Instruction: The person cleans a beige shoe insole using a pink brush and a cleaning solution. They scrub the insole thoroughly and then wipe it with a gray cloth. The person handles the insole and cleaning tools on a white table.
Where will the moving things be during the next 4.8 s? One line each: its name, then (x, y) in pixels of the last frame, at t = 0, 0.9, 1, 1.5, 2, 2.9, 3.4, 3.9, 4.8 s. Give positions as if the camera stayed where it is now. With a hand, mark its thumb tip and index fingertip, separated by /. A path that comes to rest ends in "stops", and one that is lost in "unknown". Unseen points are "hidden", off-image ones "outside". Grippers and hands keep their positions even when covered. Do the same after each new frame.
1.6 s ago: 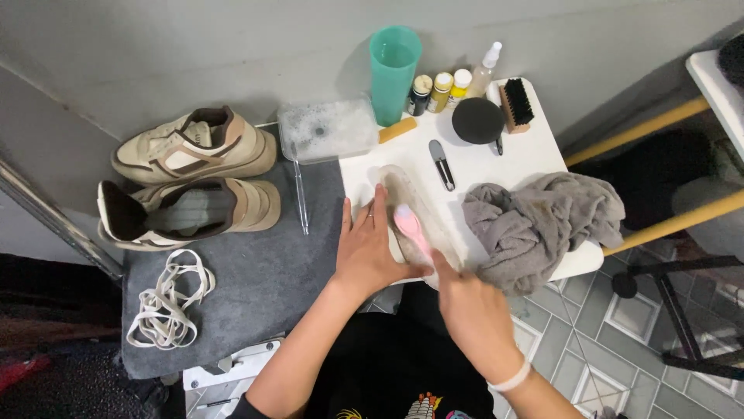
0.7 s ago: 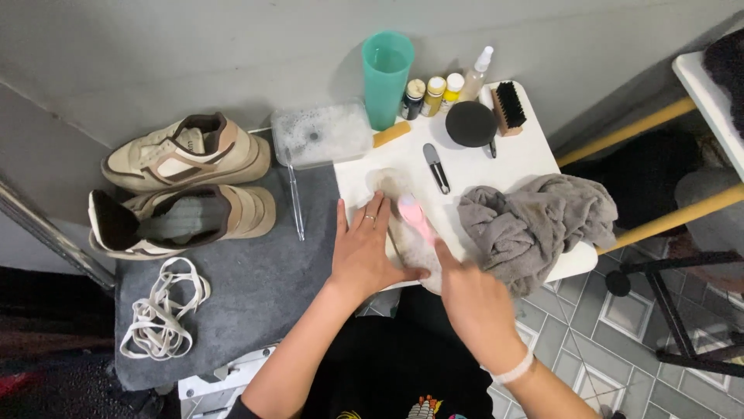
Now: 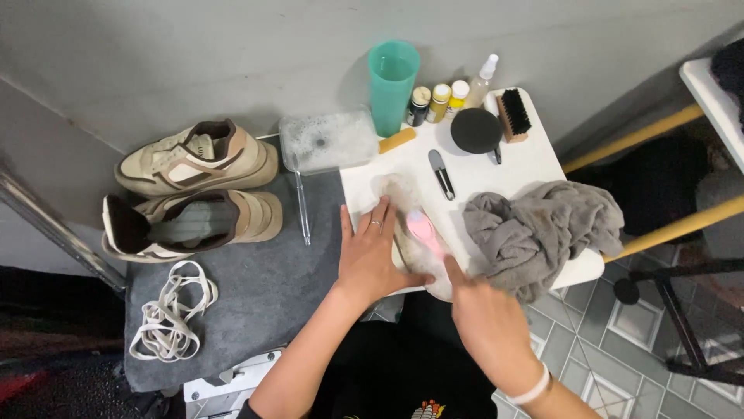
beige shoe insole: (418, 240) (409, 233) (407, 232) (411, 235) (420, 237) (422, 251) (405, 240) (408, 242) (400, 231)
pink brush: (438, 249) (415, 207) (411, 203) (420, 214) (445, 263) (492, 261) (467, 262) (445, 257) (433, 243)
left hand: (436, 281)/(393, 205) (430, 282)/(394, 208) (430, 282)/(394, 207) (435, 284)/(396, 205) (436, 281)/(394, 204) (391, 221)/(386, 223) (395, 267)/(394, 240) (420, 271)/(400, 212) (427, 258)/(388, 202)
right hand: (467, 294)/(451, 258) (437, 243)/(424, 212) (433, 237)/(421, 211) (444, 255)/(434, 218) (481, 314)/(461, 271) (510, 305)/(505, 274) (486, 305)/(476, 272) (460, 296)/(454, 262) (451, 282)/(442, 251)

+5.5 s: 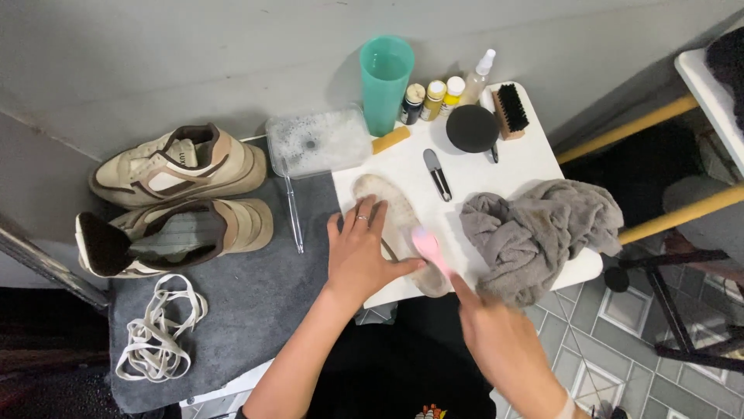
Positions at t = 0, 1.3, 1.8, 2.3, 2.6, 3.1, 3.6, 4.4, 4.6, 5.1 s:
pink brush: (443, 267) (446, 266) (425, 239) (416, 220) (446, 271) (428, 239) (408, 207) (416, 217) (448, 273) (419, 227)
right hand: (466, 311)/(455, 273) (482, 314)/(456, 271) (466, 290)/(435, 243) (442, 257)/(424, 227) (489, 320)/(460, 276) (471, 289)/(437, 243) (431, 244)/(414, 216) (454, 265)/(426, 220) (491, 328)/(459, 279) (444, 271)/(428, 237)

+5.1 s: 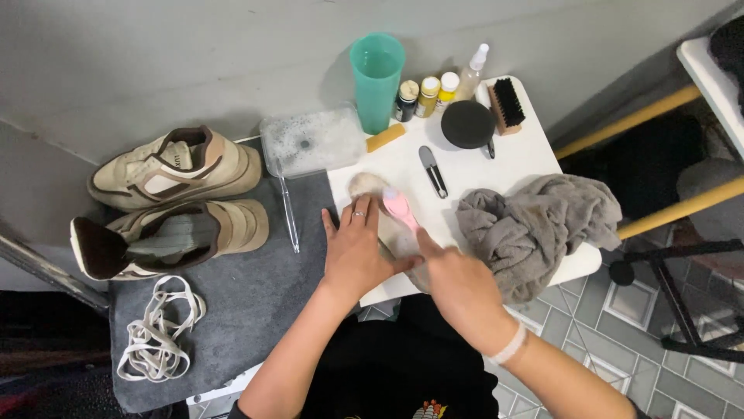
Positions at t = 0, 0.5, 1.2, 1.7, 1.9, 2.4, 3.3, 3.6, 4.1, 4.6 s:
pink brush: (413, 225) (412, 227) (424, 255) (421, 259) (451, 298) (441, 285) (427, 273) (443, 285) (437, 258) (430, 247)
left hand: (417, 262)/(374, 201) (426, 281)/(372, 197) (426, 288)/(372, 196) (424, 286)/(372, 196) (424, 287)/(373, 197) (416, 298)/(374, 199) stops
right hand: (438, 268)/(421, 234) (435, 274)/(423, 227) (462, 298)/(429, 255) (456, 294)/(428, 259) (508, 349)/(453, 294) (485, 327)/(448, 285) (469, 324)/(438, 275) (483, 336)/(452, 283) (471, 306)/(445, 260) (459, 290)/(438, 250)

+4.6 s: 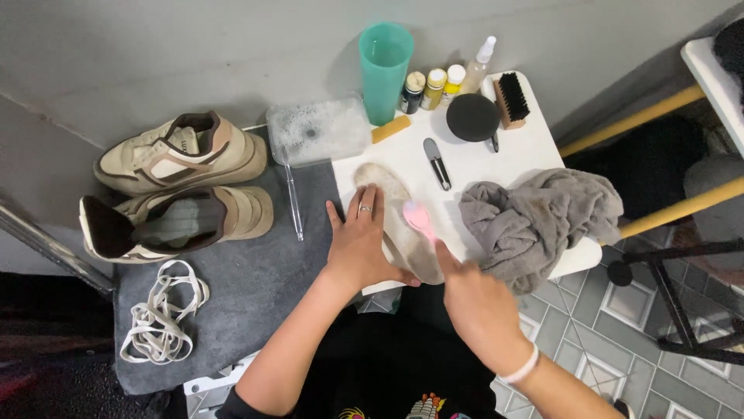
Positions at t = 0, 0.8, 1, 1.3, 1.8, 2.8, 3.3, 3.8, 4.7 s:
beige shoe insole: (400, 223) (401, 224) (398, 225) (397, 226) (401, 232) (401, 265) (407, 246) (398, 220) (397, 222)
pink brush: (432, 239) (445, 283) (433, 257) (429, 246) (420, 225) (414, 247) (422, 231) (413, 207) (438, 258)
left hand: (419, 286)/(380, 191) (417, 283)/(380, 193) (414, 283)/(380, 193) (419, 284)/(381, 191) (420, 288)/(382, 194) (415, 320)/(383, 224) (420, 311)/(386, 205) (415, 276)/(380, 184) (423, 279)/(378, 184)
right hand: (461, 281)/(440, 242) (484, 333)/(454, 281) (467, 308)/(441, 263) (464, 297)/(438, 249) (452, 270)/(428, 224) (436, 295)/(421, 249) (453, 277)/(430, 235) (441, 246)/(420, 209) (463, 291)/(442, 259)

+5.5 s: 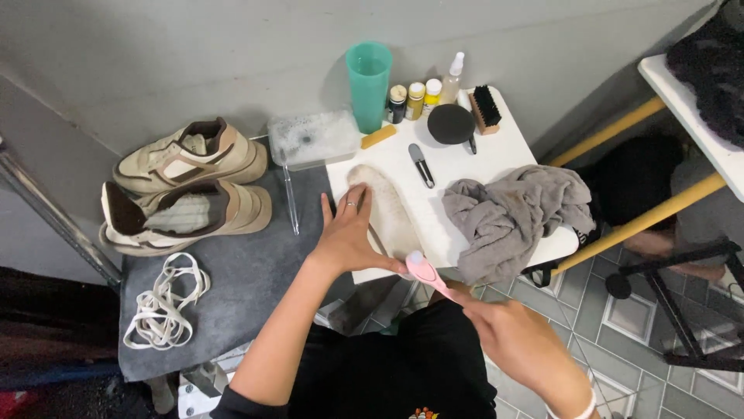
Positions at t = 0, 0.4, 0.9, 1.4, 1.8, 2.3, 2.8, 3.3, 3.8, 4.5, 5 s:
beige shoe insole: (388, 219) (387, 220) (381, 225) (395, 294) (376, 293) (363, 282) (360, 274) (409, 267) (405, 212) (400, 251) (400, 227)
pink brush: (445, 291) (449, 276) (455, 273) (451, 155) (428, 17) (405, 22) (376, 62) stops
gray cloth: (516, 216) (516, 216) (516, 216) (516, 216) (516, 216) (516, 216) (518, 220) (526, 242) (496, 250) (509, 249) (489, 257)
left hand: (406, 272)/(370, 188) (385, 218)/(358, 193) (376, 219)/(369, 219) (384, 303)/(386, 293) (370, 296)/(369, 276) (355, 280)/(357, 283) (349, 261)/(364, 244) (395, 243)/(412, 248) (378, 213)/(413, 206) (383, 209)/(416, 212) (378, 208)/(405, 204)
right hand: (472, 314)/(450, 303) (460, 303)/(455, 273) (472, 295)/(449, 292) (496, 181)/(478, 166) (408, 43)/(415, 38) (392, 52)/(384, 64) (516, 275)/(483, 257) (461, 221)/(467, 211) (402, 241)/(396, 239) (432, 184)/(432, 186) (380, 260)/(385, 263)

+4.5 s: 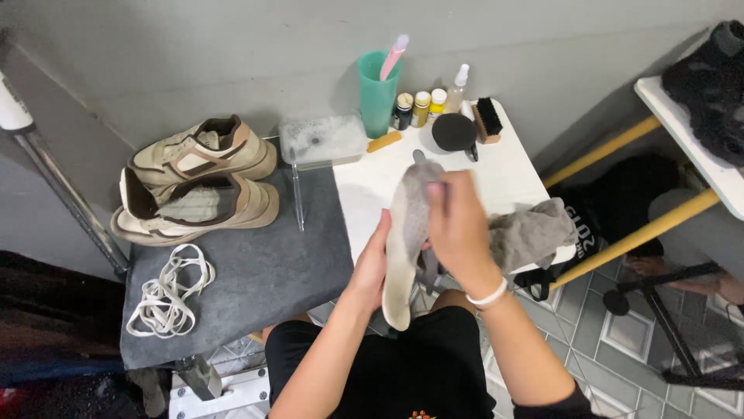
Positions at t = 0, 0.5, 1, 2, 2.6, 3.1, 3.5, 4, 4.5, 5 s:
beige shoe insole: (403, 247) (403, 225) (392, 216) (404, 235) (405, 279) (420, 295) (405, 263) (400, 253) stops
gray cloth: (509, 236) (490, 246) (475, 254) (490, 251) (502, 249) (476, 241) (496, 252) (474, 261) (465, 248) (471, 246)
left hand: (390, 204)/(420, 212) (383, 207)/(410, 205) (369, 164)/(401, 165) (381, 175)/(418, 176) (392, 214)/(421, 209) (417, 239)/(437, 233) (384, 207)/(408, 206) (367, 189)/(374, 200) (358, 189)/(363, 200) (356, 192)/(365, 201)
right hand: (438, 181)/(437, 184) (385, 253)/(389, 257) (384, 315)/(400, 325) (453, 244)/(447, 254) (402, 234)/(410, 239) (513, 168)/(503, 174) (399, 256)/(405, 260) (463, 250)/(462, 259) (487, 210)/(483, 221) (513, 204)/(490, 217)

